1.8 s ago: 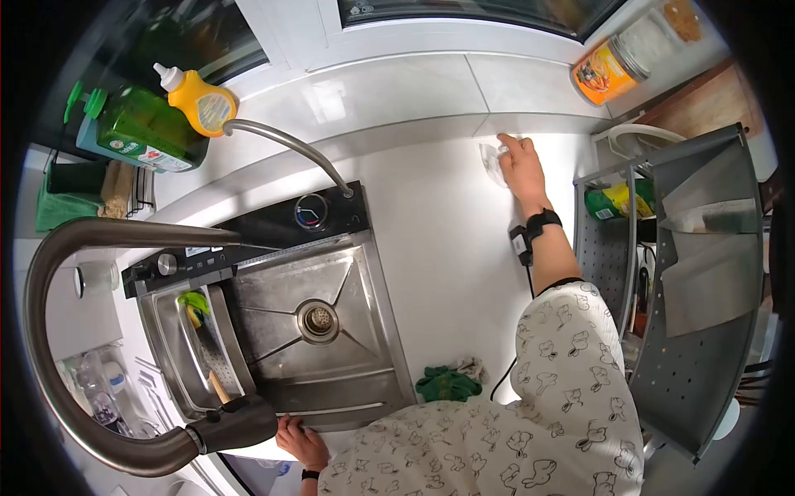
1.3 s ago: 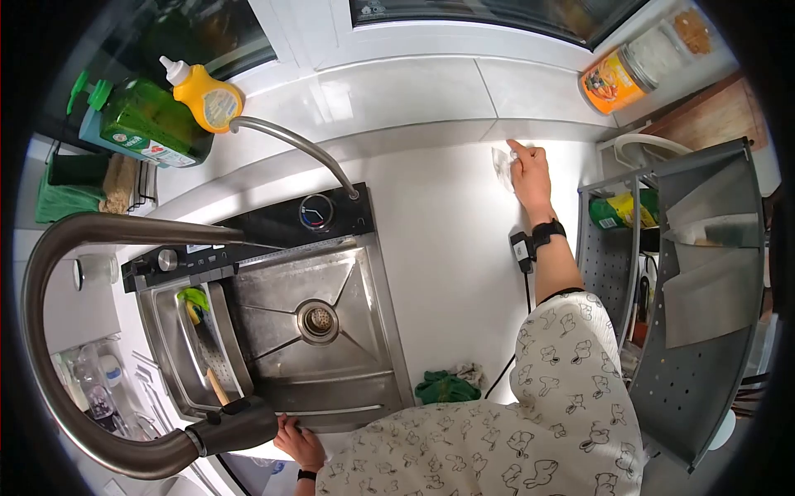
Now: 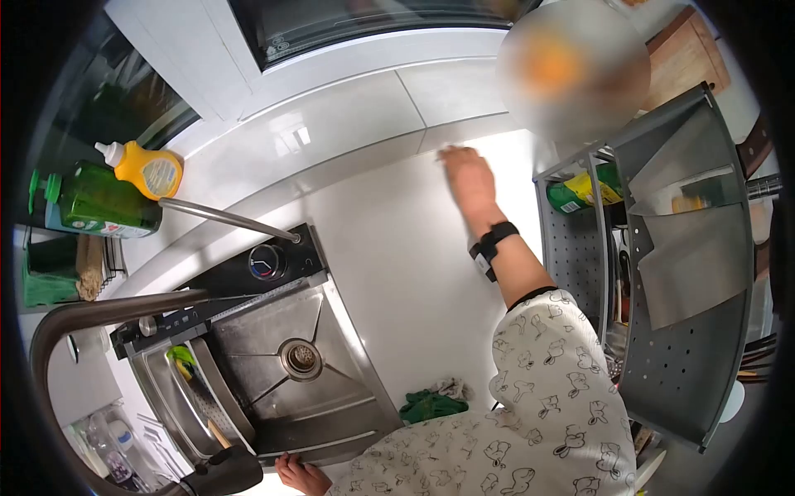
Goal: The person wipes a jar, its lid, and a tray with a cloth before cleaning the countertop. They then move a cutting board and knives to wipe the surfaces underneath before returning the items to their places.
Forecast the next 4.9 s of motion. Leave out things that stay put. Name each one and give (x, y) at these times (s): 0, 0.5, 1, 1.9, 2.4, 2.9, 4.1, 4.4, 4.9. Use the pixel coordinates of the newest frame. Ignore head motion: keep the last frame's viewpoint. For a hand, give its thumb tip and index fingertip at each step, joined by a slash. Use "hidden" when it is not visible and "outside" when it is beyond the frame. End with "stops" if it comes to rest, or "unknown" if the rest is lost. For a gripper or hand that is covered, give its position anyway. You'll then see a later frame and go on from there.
crumpled white wipe: (443, 154) (492, 138) (380, 170) (389, 194) (389, 193) (397, 181) (331, 189) (315, 192) (440, 160)
right hand: (449, 162)/(444, 154) (494, 144)/(494, 143) (380, 182)/(378, 179) (394, 193)/(378, 170) (395, 193)/(378, 169) (403, 186)/(390, 157) (330, 216)/(312, 200) (333, 208)/(317, 199) (455, 169)/(438, 151)

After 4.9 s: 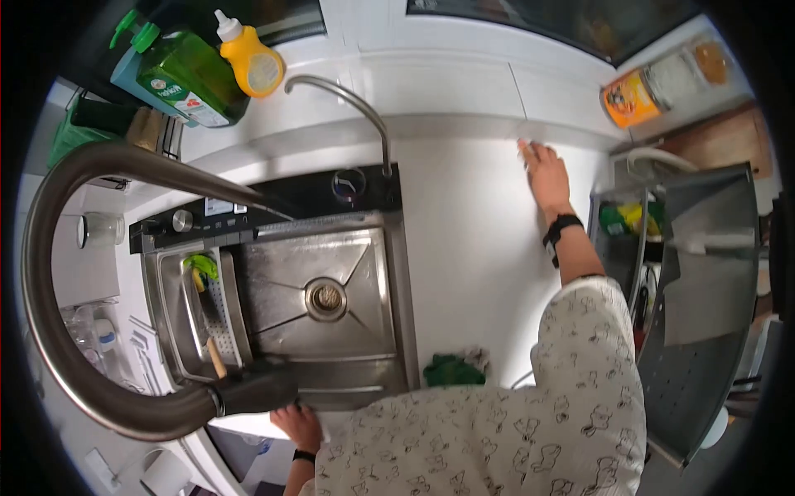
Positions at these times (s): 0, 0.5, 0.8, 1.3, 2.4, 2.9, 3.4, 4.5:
crumpled white wipe: (523, 151) (507, 263) (530, 367) (605, 446) (603, 388) (609, 334) (620, 277) (650, 248)
gray two-tier metal rack: (677, 298) (677, 298) (677, 298) (677, 298) (639, 271) (584, 188) (539, 151) (572, 124)
left hand: (301, 409)/(294, 399) (302, 404)/(294, 395) (331, 421)/(323, 403) (573, 464)/(590, 433) (571, 340)/(547, 326) (466, 185)/(462, 176) (408, 246)/(397, 208) (500, 251)/(469, 237)
right hand: (534, 164)/(524, 143) (512, 295)/(510, 267) (531, 372)/(538, 362) (608, 448)/(611, 439) (603, 396)/(617, 366) (615, 341)/(620, 315) (639, 258)/(627, 262) (663, 228)/(660, 220)

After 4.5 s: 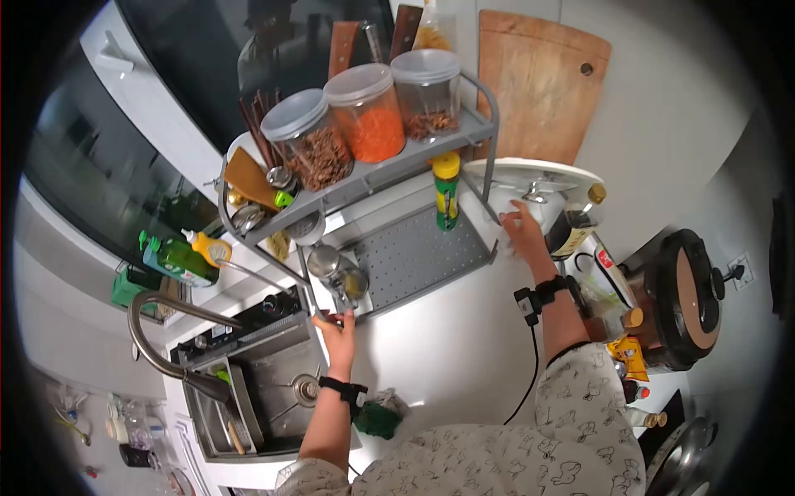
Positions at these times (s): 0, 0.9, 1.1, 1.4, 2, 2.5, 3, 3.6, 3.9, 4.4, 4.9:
crumpled white wipe: (508, 241) (535, 215) (543, 218) (553, 223) (564, 224) (573, 221) (583, 218) (607, 175) (591, 175) (646, 144) (566, 66)
wooden cutting board: (538, 89) (538, 89) (538, 89) (538, 89) (538, 89) (584, 194) (585, 175) (575, 146) (569, 150) (576, 132) (531, 95)
right hand: (502, 215)/(508, 209) (530, 193)/(540, 195) (538, 201)/(544, 203) (545, 208)/(548, 207) (548, 204)/(550, 211) (556, 197)/(556, 200) (592, 188)/(589, 185) (613, 165)/(641, 127) (616, 158)/(630, 125) (654, 116)/(648, 94) (558, 36)/(549, 27)

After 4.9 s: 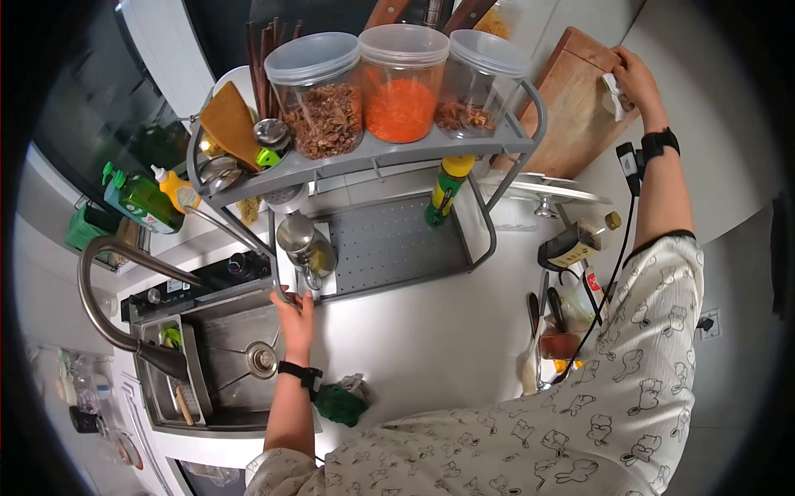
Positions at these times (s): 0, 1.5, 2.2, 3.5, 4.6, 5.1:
crumpled white wipe: (614, 95) hidden hidden (544, 211) (628, 128) (598, 86)
gray two-tier metal rack: (373, 180) (372, 184) (327, 199) (359, 180) (356, 189) (361, 188)
glass pot lid with white rim: (547, 192) (547, 192) (521, 188) (518, 198) (540, 191) (540, 191)
left hand: (307, 293)/(286, 287) (294, 292)/(286, 286) (266, 267)/(280, 281) (266, 257)/(274, 274) stops
right hand: (617, 65)/(610, 53) (560, 168)/(556, 163) (546, 198)/(528, 176) (548, 213)/(531, 187) (638, 93)/(631, 81) (594, 49)/(585, 42)

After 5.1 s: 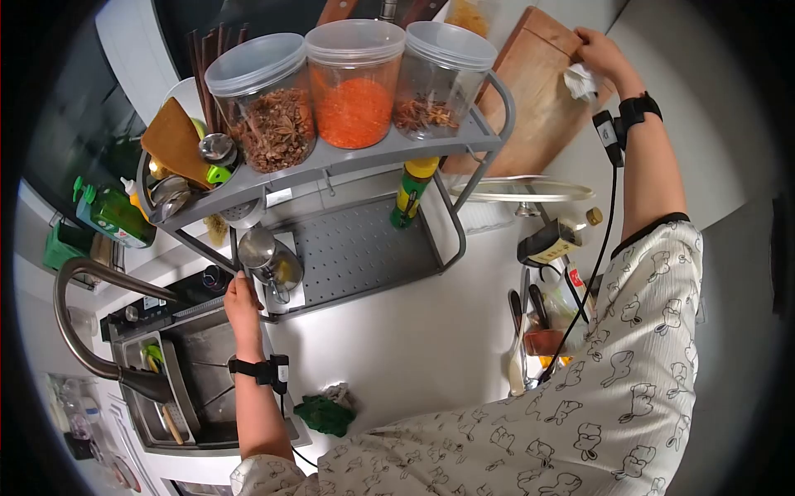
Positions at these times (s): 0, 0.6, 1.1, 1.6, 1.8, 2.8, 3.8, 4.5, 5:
crumpled white wipe: (579, 82) (599, 79) (561, 78) (560, 87) (568, 109) (547, 197) hidden (413, 332) (340, 407)
left hand: (238, 270)/(250, 287) (238, 269)/(250, 288) (237, 270)/(251, 286) (238, 270)/(251, 288) (239, 271)/(251, 288) (240, 268)/(251, 285) (242, 269)/(251, 283) (302, 454)/(296, 441) unknown
right hand: (576, 45)/(567, 39) (588, 36)/(572, 17) (564, 39)/(560, 22) (557, 39)/(560, 12) (565, 64)/(571, 33) (516, 177)/(511, 167) (456, 260)/(445, 248) (416, 344)/(412, 340) unknown

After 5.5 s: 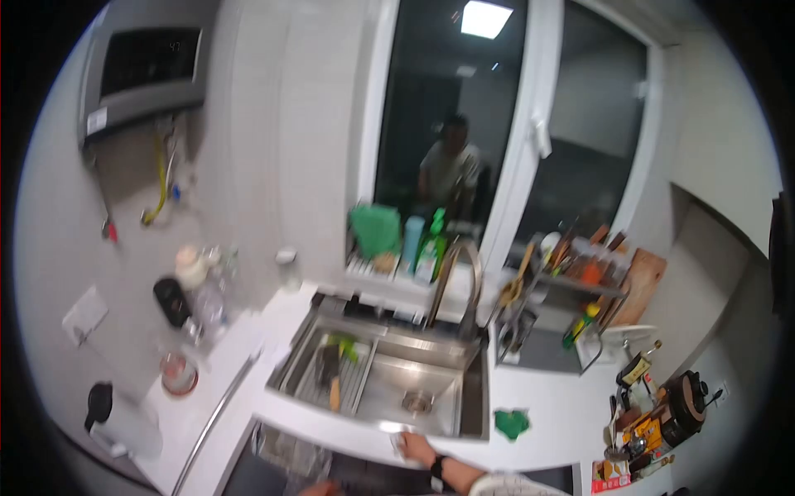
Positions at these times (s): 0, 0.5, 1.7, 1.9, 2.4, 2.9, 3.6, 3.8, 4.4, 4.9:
crumpled white wipe: (434, 448) (321, 463) (291, 416) (303, 410) (352, 417) (451, 435) (445, 410) (444, 403) (442, 398) (444, 393)
cleaver with light wooden handle: (330, 372) (330, 372) (338, 351) (369, 359) (570, 288) (604, 205) (572, 216) (565, 219) (568, 219) (554, 231)

